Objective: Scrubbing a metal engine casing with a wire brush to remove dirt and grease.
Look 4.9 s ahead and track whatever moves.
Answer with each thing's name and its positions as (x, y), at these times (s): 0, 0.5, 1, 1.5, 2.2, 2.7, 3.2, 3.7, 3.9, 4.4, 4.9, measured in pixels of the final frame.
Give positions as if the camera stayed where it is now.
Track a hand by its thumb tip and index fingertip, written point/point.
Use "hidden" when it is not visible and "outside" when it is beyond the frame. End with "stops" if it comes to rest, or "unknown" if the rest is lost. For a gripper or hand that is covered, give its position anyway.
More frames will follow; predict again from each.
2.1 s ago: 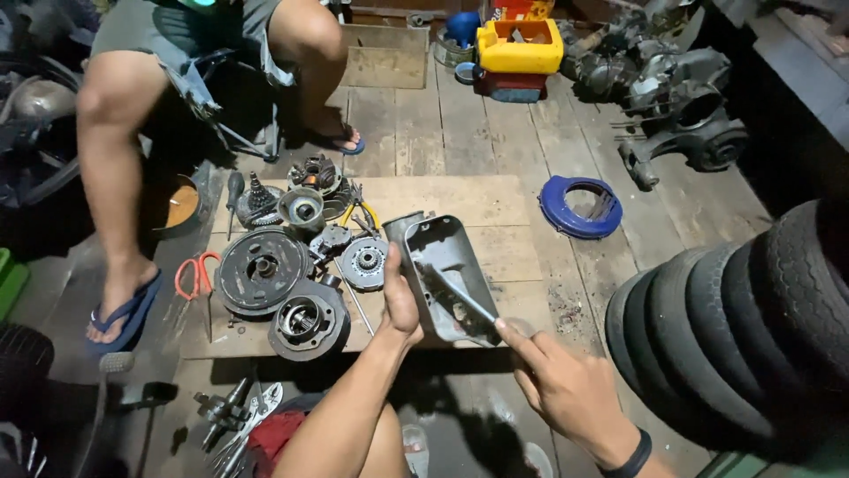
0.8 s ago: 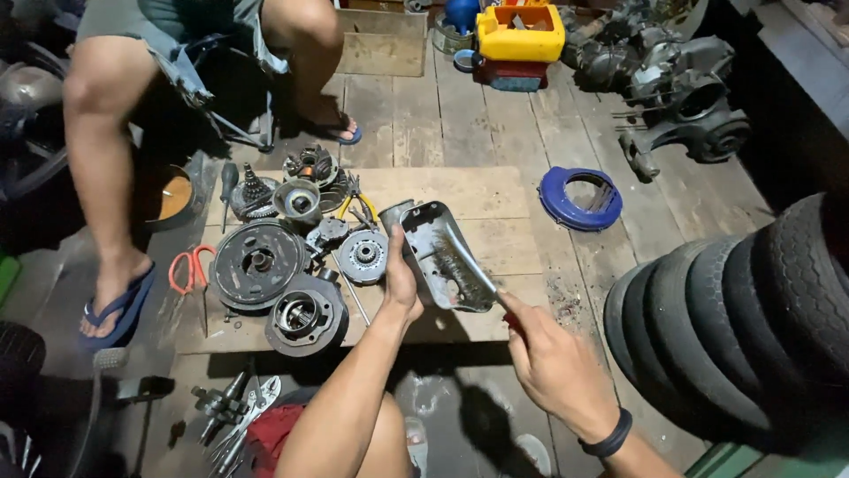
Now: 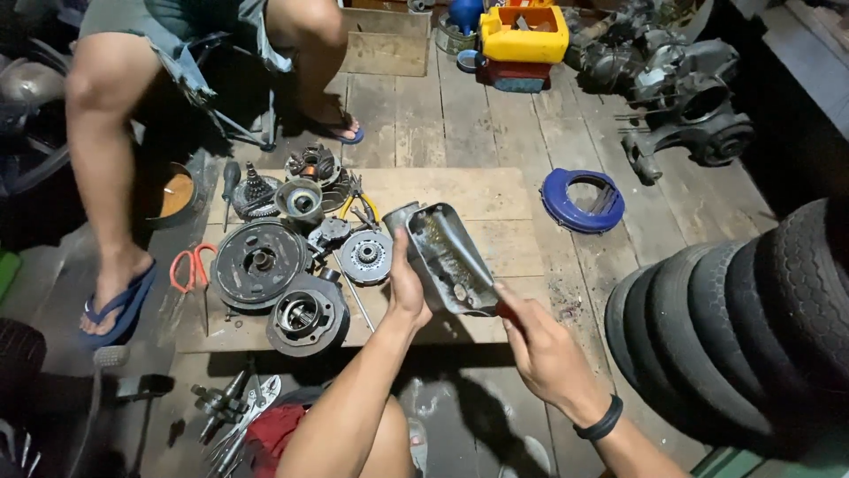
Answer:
red-handled wire brush: (478, 266) (478, 263) (482, 263) (483, 271) (484, 265) (486, 265) (483, 267) (482, 272) (480, 277) (476, 285) (479, 286)
left hand: (396, 230)/(436, 234) (405, 232)/(444, 237) (412, 233)/(442, 224) (397, 231)/(429, 211) (414, 234)/(447, 243) (408, 235)/(418, 216) (412, 237)/(458, 247) (401, 238)/(448, 232) (392, 234)/(442, 220) (399, 234)/(452, 233) (397, 235)/(451, 226)
right hand: (508, 326)/(498, 286) (513, 333)/(502, 285) (514, 331)/(502, 286) (512, 334)/(503, 286) (516, 331)/(506, 287) (519, 331)/(508, 289) (514, 335)/(504, 285) (513, 340)/(503, 291) (517, 344)/(504, 294) (515, 350)/(504, 304) (516, 350)/(505, 304)

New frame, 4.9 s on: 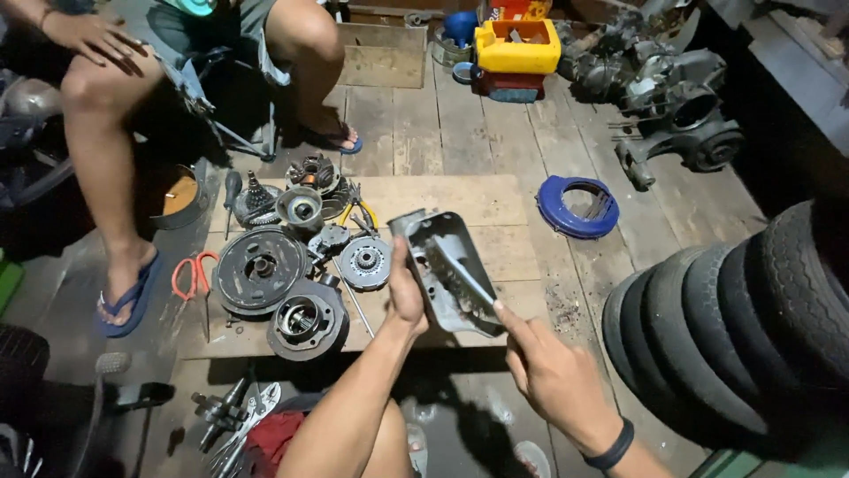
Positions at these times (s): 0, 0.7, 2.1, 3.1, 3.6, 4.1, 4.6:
gray metal engine casing: (442, 275) (443, 272) (442, 269) (442, 265) (440, 264) (455, 274) (456, 286)
red-handled wire brush: (475, 287) (476, 283) (477, 266) (492, 267) (486, 270) (529, 225) (590, 245)
left hand: (395, 238)/(446, 230) (397, 239)/(447, 233) (409, 243)/(395, 251) (410, 240)/(395, 231) (407, 238)/(402, 227) (427, 228)/(404, 235) (425, 235)/(461, 248)
right hand: (512, 350)/(501, 304) (514, 347)/(502, 299) (507, 328)/(499, 287) (521, 324)/(514, 286) (514, 325)/(509, 291) (543, 284)/(539, 257) (610, 298)/(619, 273)

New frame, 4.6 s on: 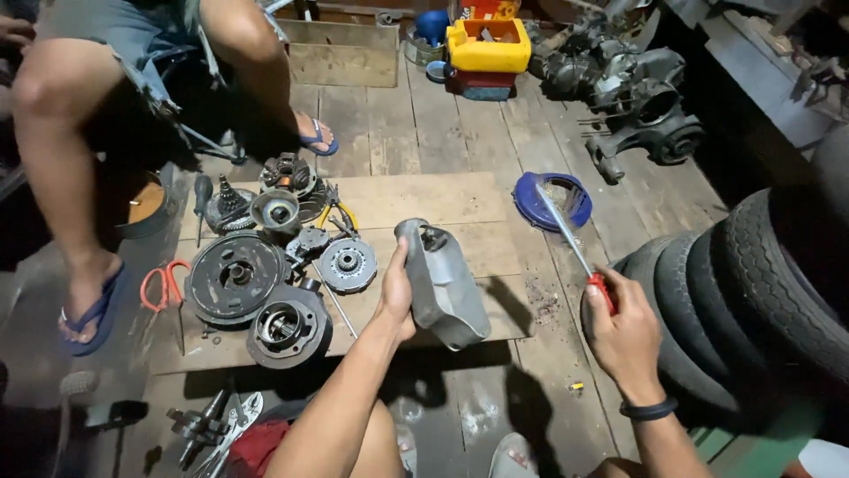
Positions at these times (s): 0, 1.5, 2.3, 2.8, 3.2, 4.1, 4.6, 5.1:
gray metal engine casing: (442, 284) (502, 262) (367, 243) (395, 253) (413, 253) (474, 282) (445, 273) (450, 265)
red-handled wire brush: (570, 239) (704, 294) (452, 318) (533, 291) (590, 316) (748, 241) (610, 234) (587, 228)
left hand: (409, 235)/(445, 247) (522, 262)/(488, 216) (336, 223)/(321, 221) (381, 218)/(357, 214) (404, 219)/(380, 212) (446, 248)/(471, 238) (388, 237)/(428, 228) (399, 226)/(433, 232)
right hand: (591, 290)/(599, 265) (711, 350)/(727, 325) (463, 352)/(466, 342) (544, 330)/(542, 326) (581, 346)/(585, 345) (710, 299)/(735, 283) (598, 275)/(611, 272) (570, 268)/(580, 280)

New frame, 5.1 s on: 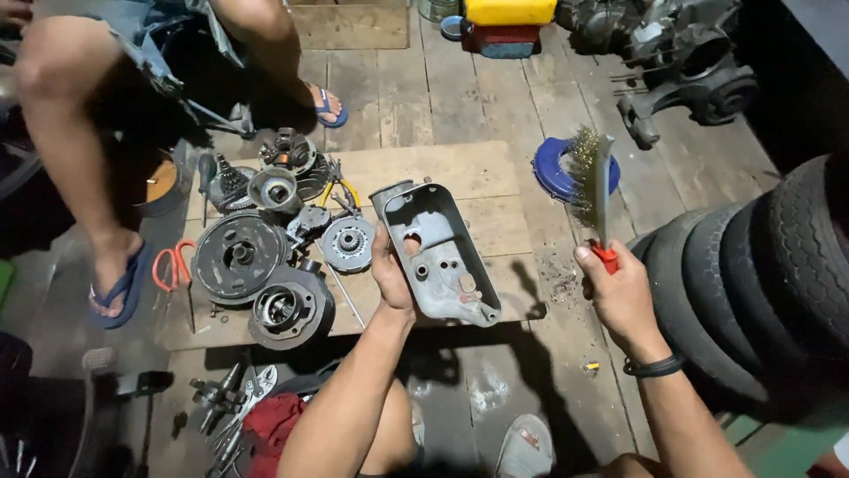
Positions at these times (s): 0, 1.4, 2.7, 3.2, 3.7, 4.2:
gray metal engine casing: (436, 254) (432, 267) (496, 250) (418, 236) (371, 233) (376, 233)
red-handled wire brush: (601, 206) (582, 213) (592, 221) (546, 213) (505, 272) (503, 276)
left hand: (381, 213)/(417, 218) (383, 226)/(445, 205) (394, 238)/(434, 197) (405, 273)/(409, 269) (348, 256)/(357, 234) (347, 253)/(356, 221)
right hand: (580, 250)/(591, 263) (576, 256)/(579, 254) (556, 241)/(557, 256) (539, 256)/(539, 263) (524, 313)/(538, 299) (522, 307)/(536, 288)

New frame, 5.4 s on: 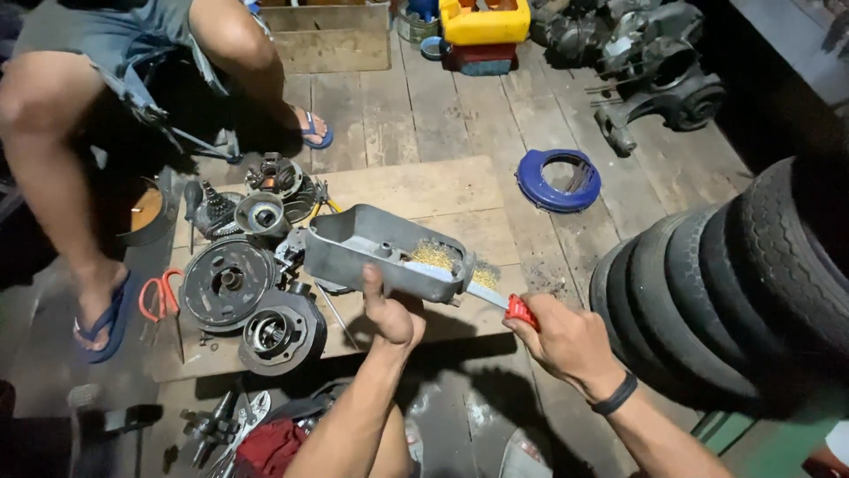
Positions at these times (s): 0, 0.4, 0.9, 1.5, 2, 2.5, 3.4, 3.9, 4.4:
gray metal engine casing: (385, 255) (383, 256) (351, 242) (383, 246) (421, 262) (408, 260) (421, 262) stops
red-handled wire brush: (475, 288) (472, 290) (490, 288) (528, 258) (519, 311) (522, 305) (492, 298) (519, 298) (542, 291)
left hand: (360, 264)/(372, 241) (354, 264)/(370, 240) (316, 248)/(347, 216) (341, 241)/(374, 224) (424, 231)/(419, 234) (394, 226)/(398, 232) (420, 225)/(422, 234) (403, 228)/(412, 239) (399, 227)/(407, 236)
right hand: (515, 324)/(526, 304) (510, 325)/(519, 306) (530, 331)/(540, 312) (547, 307)/(557, 288) (533, 333)/(542, 310) (545, 309)/(552, 304) (527, 297)/(534, 300) (543, 300)/(556, 301) (570, 301)/(577, 303)

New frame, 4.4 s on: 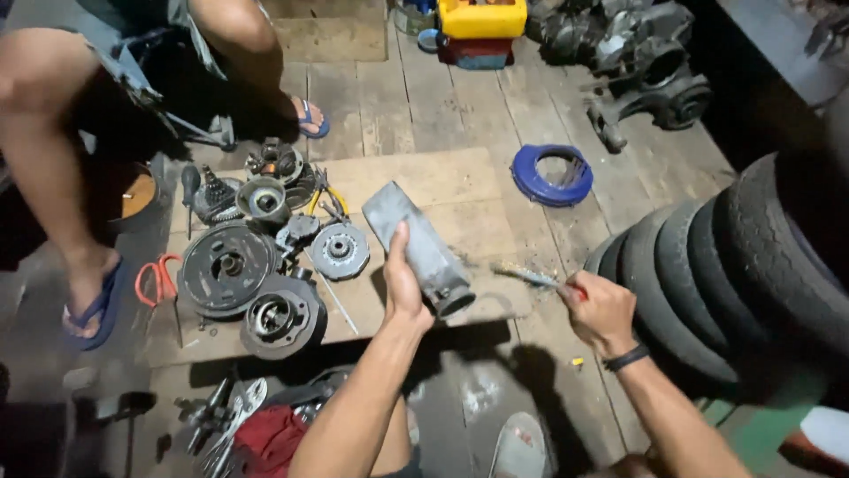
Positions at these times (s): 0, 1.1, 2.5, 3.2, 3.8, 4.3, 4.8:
gray metal engine casing: (419, 248) (411, 246) (424, 251) (439, 237) (421, 241) (418, 244) (429, 237)
red-handled wire brush: (537, 279) (519, 298) (542, 303) (501, 313) (525, 296) (525, 299) (527, 292)
left hand: (407, 210)/(410, 222) (386, 237)/(418, 222) (397, 254)/(429, 232) (442, 222)/(432, 208) (423, 211)/(410, 209) (421, 217)/(403, 216) (439, 208)/(410, 206)
right hand: (564, 288)/(571, 290) (541, 303)/(555, 300) (561, 305)/(571, 296) (518, 316)/(540, 302) (551, 301)/(573, 296) (547, 302)/(566, 300) (550, 293)/(563, 291)

